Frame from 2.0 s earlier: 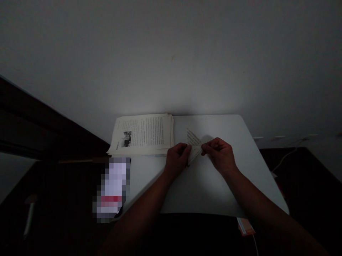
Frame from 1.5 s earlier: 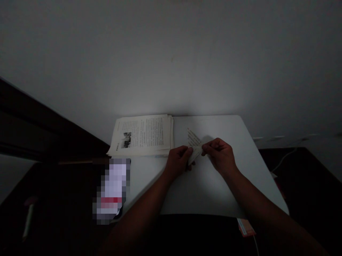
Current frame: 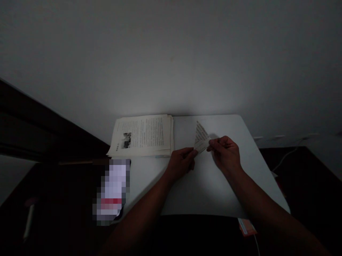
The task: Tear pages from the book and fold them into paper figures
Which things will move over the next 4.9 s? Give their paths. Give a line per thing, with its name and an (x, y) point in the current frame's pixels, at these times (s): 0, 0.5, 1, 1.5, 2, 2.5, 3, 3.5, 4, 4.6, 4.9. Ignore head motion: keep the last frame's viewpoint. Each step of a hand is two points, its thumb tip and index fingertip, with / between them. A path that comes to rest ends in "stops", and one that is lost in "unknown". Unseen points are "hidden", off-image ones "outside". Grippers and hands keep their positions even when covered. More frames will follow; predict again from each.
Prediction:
folded printed book page: (201, 140) (200, 140) (196, 145) (194, 149) (197, 147) (198, 145) (198, 143) (193, 153) (193, 154) stops
left hand: (198, 151)/(199, 154) (196, 152)/(198, 152) (191, 148)/(192, 151) (192, 149)/(192, 152) (195, 150)/(197, 159) (199, 152)/(195, 161) (199, 153)/(198, 152) (193, 148)/(192, 157) (191, 147)/(192, 154) (189, 146)/(191, 144) (188, 146)/(190, 143)
right hand: (211, 144)/(220, 147) (211, 144)/(220, 147) (206, 146)/(214, 148) (203, 149)/(200, 146) (206, 147)/(204, 143) (207, 146)/(206, 142) (208, 145)/(207, 142) (201, 152)/(200, 149) (201, 152)/(199, 151) stops

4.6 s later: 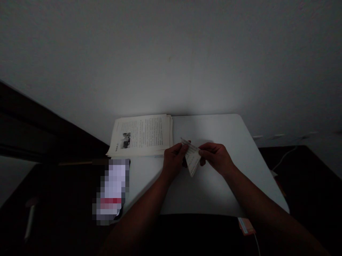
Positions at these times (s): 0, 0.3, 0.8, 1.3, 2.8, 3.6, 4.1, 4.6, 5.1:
left hand: (188, 146)/(191, 144) (187, 146)/(190, 143) (187, 145)/(189, 143) (186, 145)/(187, 141) (187, 145)/(187, 145) (191, 149)/(192, 156) (193, 150)/(195, 154) (193, 149)/(193, 157) (191, 149)/(190, 158)

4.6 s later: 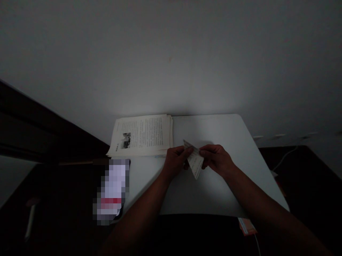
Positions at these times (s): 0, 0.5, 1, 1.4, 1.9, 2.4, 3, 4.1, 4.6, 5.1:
folded printed book page: (194, 157) (193, 153) (195, 151) (197, 145) (198, 142) (197, 141) (196, 144) (194, 151) stops
left hand: (193, 149)/(193, 157) (191, 149)/(190, 158) (194, 151)/(192, 158) (197, 151)/(196, 159) (199, 154)/(196, 154) (198, 156)/(193, 144) (197, 155)/(193, 145) (191, 155)/(191, 154) (192, 156)/(192, 149) (192, 160)/(190, 140)
right hand: (202, 152)/(199, 152) (200, 150)/(196, 151) (200, 153)/(196, 151) (201, 152)/(199, 152) (201, 150)/(200, 151) (204, 146)/(204, 149) (206, 142)/(203, 146) (199, 152)/(198, 148) stops

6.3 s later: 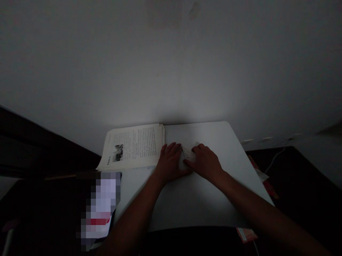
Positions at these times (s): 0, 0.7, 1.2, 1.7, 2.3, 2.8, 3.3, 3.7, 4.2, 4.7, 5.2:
folded printed book page: (186, 156) (184, 149) (187, 152) (187, 153) (186, 154) (186, 155) (190, 152) (189, 157) (186, 155) (178, 150) (180, 153)
left hand: (190, 171)/(184, 149) (179, 150)/(181, 148) (186, 158)/(186, 149) (184, 157)/(185, 150) (181, 154)/(181, 147) (180, 156)/(182, 146) (182, 155)/(181, 147) (180, 153)/(182, 148) (181, 153)/(180, 151) (175, 149)/(173, 148) (179, 152)/(175, 153)
right hand: (186, 160)/(192, 153) (192, 148)/(191, 145) (187, 154)/(188, 146) (189, 154)/(188, 146) (191, 152)/(191, 150) (189, 153)/(189, 150) (192, 152)/(188, 149) (196, 168)/(181, 158) (193, 169)/(179, 158) (188, 157)/(187, 149) (189, 154)/(188, 152)

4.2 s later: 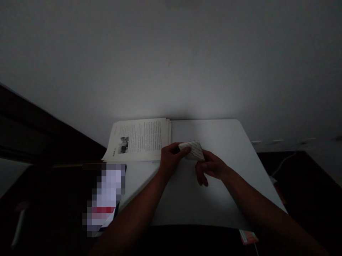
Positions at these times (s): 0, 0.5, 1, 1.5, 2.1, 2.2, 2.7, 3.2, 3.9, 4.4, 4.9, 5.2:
folded printed book page: (193, 151) (186, 145) (188, 148) (192, 150) (192, 150) (191, 150) (190, 153) (191, 150) (194, 149) (191, 147) (189, 157) (188, 157)
left hand: (189, 149)/(187, 146) (182, 144)/(180, 143) (187, 148)/(182, 148) (186, 148)/(188, 147) (191, 158)/(189, 142) (194, 166)/(189, 140) (195, 169)/(190, 143) (191, 157)/(188, 145) (190, 154)/(187, 145) (184, 149)/(186, 145) (192, 156)/(191, 161) (191, 154)/(189, 161)
right hand: (202, 165)/(186, 153) (196, 153)/(194, 145) (197, 150)/(196, 148) (201, 150)/(200, 148) (202, 149)/(199, 147) (201, 150)/(198, 148) (199, 152)/(196, 151) (201, 150)/(197, 147) (197, 154)/(200, 147) (198, 157)/(199, 152) (196, 160)/(195, 157) (195, 161)/(194, 159)

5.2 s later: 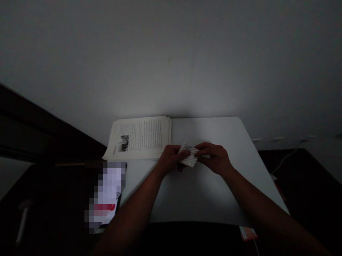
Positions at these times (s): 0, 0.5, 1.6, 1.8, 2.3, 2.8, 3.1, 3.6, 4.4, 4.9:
folded printed book page: (189, 155) (189, 156) (188, 158) (190, 156) (190, 153) (194, 151) (195, 150) (193, 153) (195, 161) (196, 167)
left hand: (192, 152)/(189, 159) (193, 156)/(191, 162) (193, 158)/(190, 163) (194, 156)/(190, 163) (189, 149)/(192, 154) (192, 152)/(189, 152) (191, 152)/(187, 155) (189, 151)/(189, 152) (192, 157)/(189, 165) (196, 158)/(192, 165)
right hand: (196, 158)/(194, 156) (195, 160)/(194, 157) (195, 163)/(195, 159) (195, 162)/(196, 158) (196, 156)/(197, 155) (197, 153)/(201, 150) (198, 152)/(200, 146) (198, 151)/(198, 149) (200, 151)/(198, 154) (197, 154)/(198, 159)

